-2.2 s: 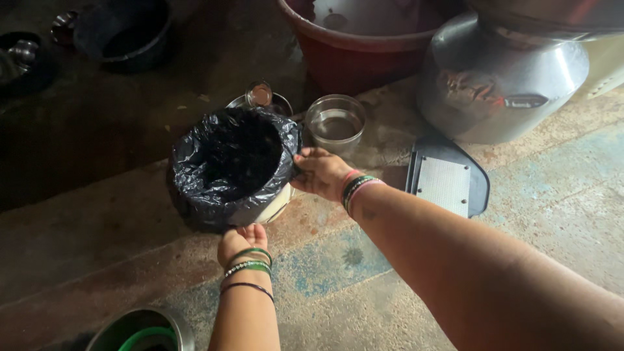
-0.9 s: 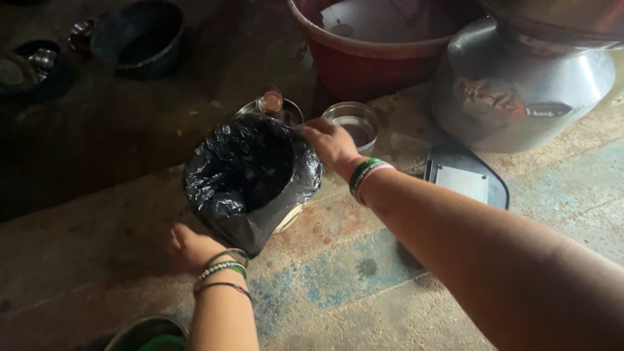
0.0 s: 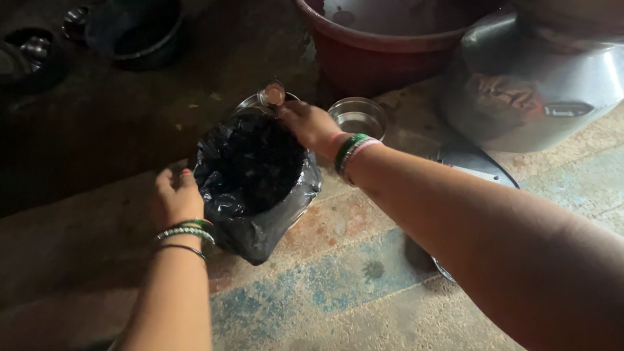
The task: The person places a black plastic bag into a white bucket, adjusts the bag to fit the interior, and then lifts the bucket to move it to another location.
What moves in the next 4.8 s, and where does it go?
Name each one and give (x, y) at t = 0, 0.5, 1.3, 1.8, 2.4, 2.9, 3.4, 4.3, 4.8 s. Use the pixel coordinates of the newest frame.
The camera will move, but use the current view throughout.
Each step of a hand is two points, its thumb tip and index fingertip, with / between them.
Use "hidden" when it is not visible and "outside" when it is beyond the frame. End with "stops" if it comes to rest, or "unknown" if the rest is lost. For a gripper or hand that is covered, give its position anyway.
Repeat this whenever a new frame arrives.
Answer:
black plastic bag: (255, 183) (263, 190) (263, 195) (263, 196) (264, 193) (267, 194) (268, 204) (260, 203) (268, 192)
white bucket: (261, 195) (265, 198) (264, 201) (264, 200) (264, 199) (264, 199) (268, 207) (263, 207) (268, 197)
left hand: (184, 170)/(169, 171) (201, 176)/(200, 197) (195, 169)/(202, 185) (194, 172)/(201, 188) (197, 171)/(201, 187) (196, 172)/(204, 188) (203, 171)/(196, 171) (207, 173)/(197, 172) (199, 175)/(199, 183)
right hand: (284, 110)/(286, 107) (273, 112)/(274, 107) (284, 116)/(291, 130) (325, 140)/(327, 168) (324, 166)/(320, 170) (338, 165)/(338, 168) (260, 173)/(243, 172) (272, 182)/(272, 186) (297, 115)/(301, 133)

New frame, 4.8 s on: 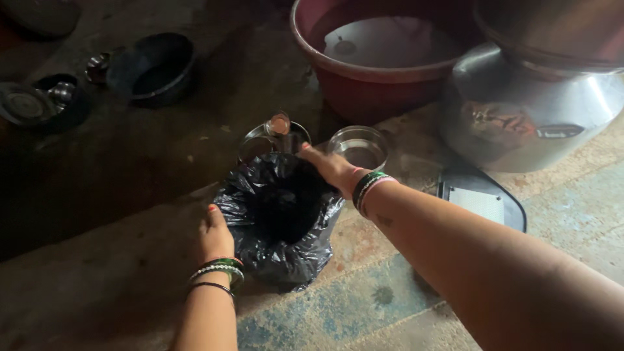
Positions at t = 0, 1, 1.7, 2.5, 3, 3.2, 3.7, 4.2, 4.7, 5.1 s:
black plastic bag: (278, 219) (273, 219) (275, 219) (272, 218) (273, 217) (272, 214) (269, 207) (241, 161) (220, 104) (188, 72)
white bucket: (278, 224) (273, 223) (274, 223) (274, 223) (274, 223) (273, 221) (270, 214) (243, 167) (223, 113) (195, 86)
left hand: (213, 205)/(212, 213) (201, 230)/(217, 242) (191, 234)/(195, 235) (207, 207)/(187, 214) (213, 215)/(195, 235) (238, 215)/(227, 240) (229, 223)/(220, 230) (188, 171)/(170, 173) (149, 107)/(126, 106) (108, 68)/(81, 64)
right hand: (304, 146)/(307, 162) (328, 195)/(323, 193) (339, 161)/(336, 160) (306, 159)/(304, 159) (291, 157)/(302, 147) (295, 168)/(302, 158) (303, 165)/(303, 161) (282, 116)/(284, 124) (276, 70)/(270, 78) (254, 21)/(256, 34)

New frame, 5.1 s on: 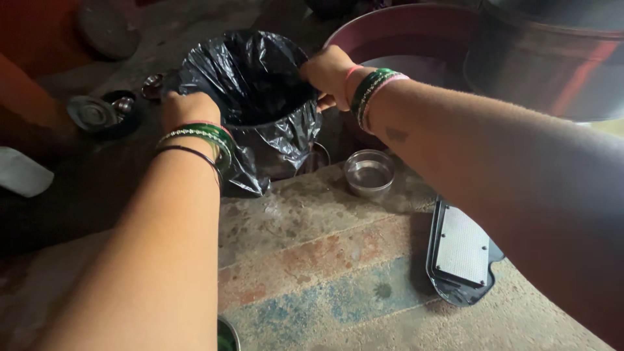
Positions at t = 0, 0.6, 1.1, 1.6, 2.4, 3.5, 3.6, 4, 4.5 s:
black plastic bag: (250, 105) (247, 84) (245, 105) (261, 132) (280, 136) (274, 139) stops
white bucket: (253, 115) (249, 92) (250, 112) (264, 138) (282, 141) (276, 145) stops
left hand: (195, 100)/(175, 95) (214, 85)/(175, 112) (218, 120)/(211, 136) (224, 152)/(233, 160) (234, 149)/(246, 157) (231, 155)/(244, 163) (231, 156)/(244, 163) (230, 158)/(243, 166) (226, 155)/(239, 163)
right hand: (298, 73)/(298, 81) (310, 87)/(306, 94) (291, 90)/(293, 98) (303, 120)/(311, 111) (320, 120)/(318, 112) (316, 125)/(317, 125) (314, 125)/(317, 125) (314, 126)/(314, 124) (311, 126)/(312, 119)

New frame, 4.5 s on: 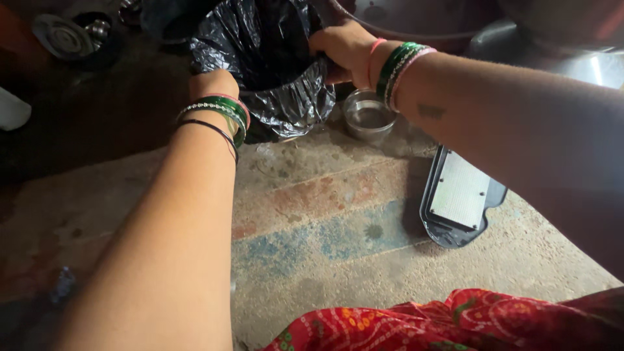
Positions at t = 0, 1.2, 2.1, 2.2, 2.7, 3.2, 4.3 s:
left hand: (211, 79)/(226, 90) (212, 80)/(228, 90) (213, 86)/(229, 95) (213, 85)/(229, 95) (212, 87)/(230, 97) (217, 93)/(235, 101) (211, 94)/(223, 100)
right hand: (309, 47)/(310, 40) (309, 47)/(310, 45) (307, 49)/(307, 50) (308, 50)/(308, 50) (310, 48)/(311, 49) (308, 50)/(310, 51) (301, 52)/(305, 53)

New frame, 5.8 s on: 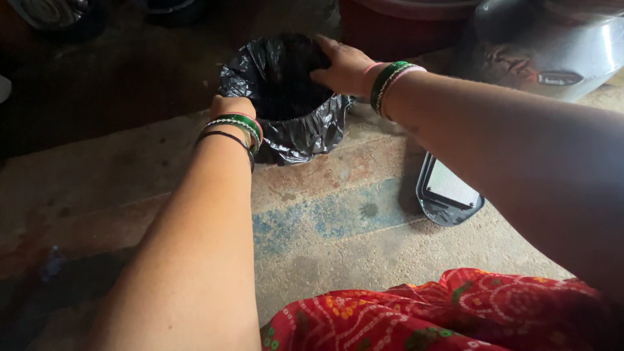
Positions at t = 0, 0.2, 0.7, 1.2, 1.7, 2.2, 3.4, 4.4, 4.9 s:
black plastic bag: (284, 98) (283, 97) (283, 97) (272, 85) (261, 60) (247, 19) outside (238, 2) outside
white bucket: (285, 104) (284, 104) (284, 103) (274, 93) (263, 69) (250, 29) outside (241, 11) (236, 3)
left hand: (238, 108)/(233, 104) (238, 110)/(234, 105) (236, 111)/(226, 103) (223, 102)/(213, 93) (213, 67)/(188, 71) (173, 28)/(162, 18) outside outside outside
right hand: (312, 74)/(316, 31) (313, 77)/(317, 37) (318, 77)/(320, 38) (323, 61)/(310, 28) (314, 33)/(308, 14) outside outside outside outside

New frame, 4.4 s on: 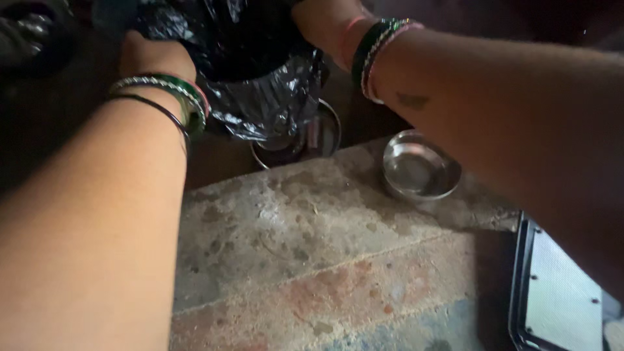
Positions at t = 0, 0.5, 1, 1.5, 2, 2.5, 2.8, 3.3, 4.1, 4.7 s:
black plastic bag: (242, 59) (237, 54) (223, 4) outside hidden hidden hidden hidden hidden hidden
white bucket: (246, 68) (241, 64) (228, 19) outside hidden hidden hidden hidden hidden hidden
left hand: (159, 55)/(138, 35) (147, 49)/(125, 27) outside outside unknown
right hand: (319, 21)/(317, 22) (307, 15)/(303, 13) outside outside unknown

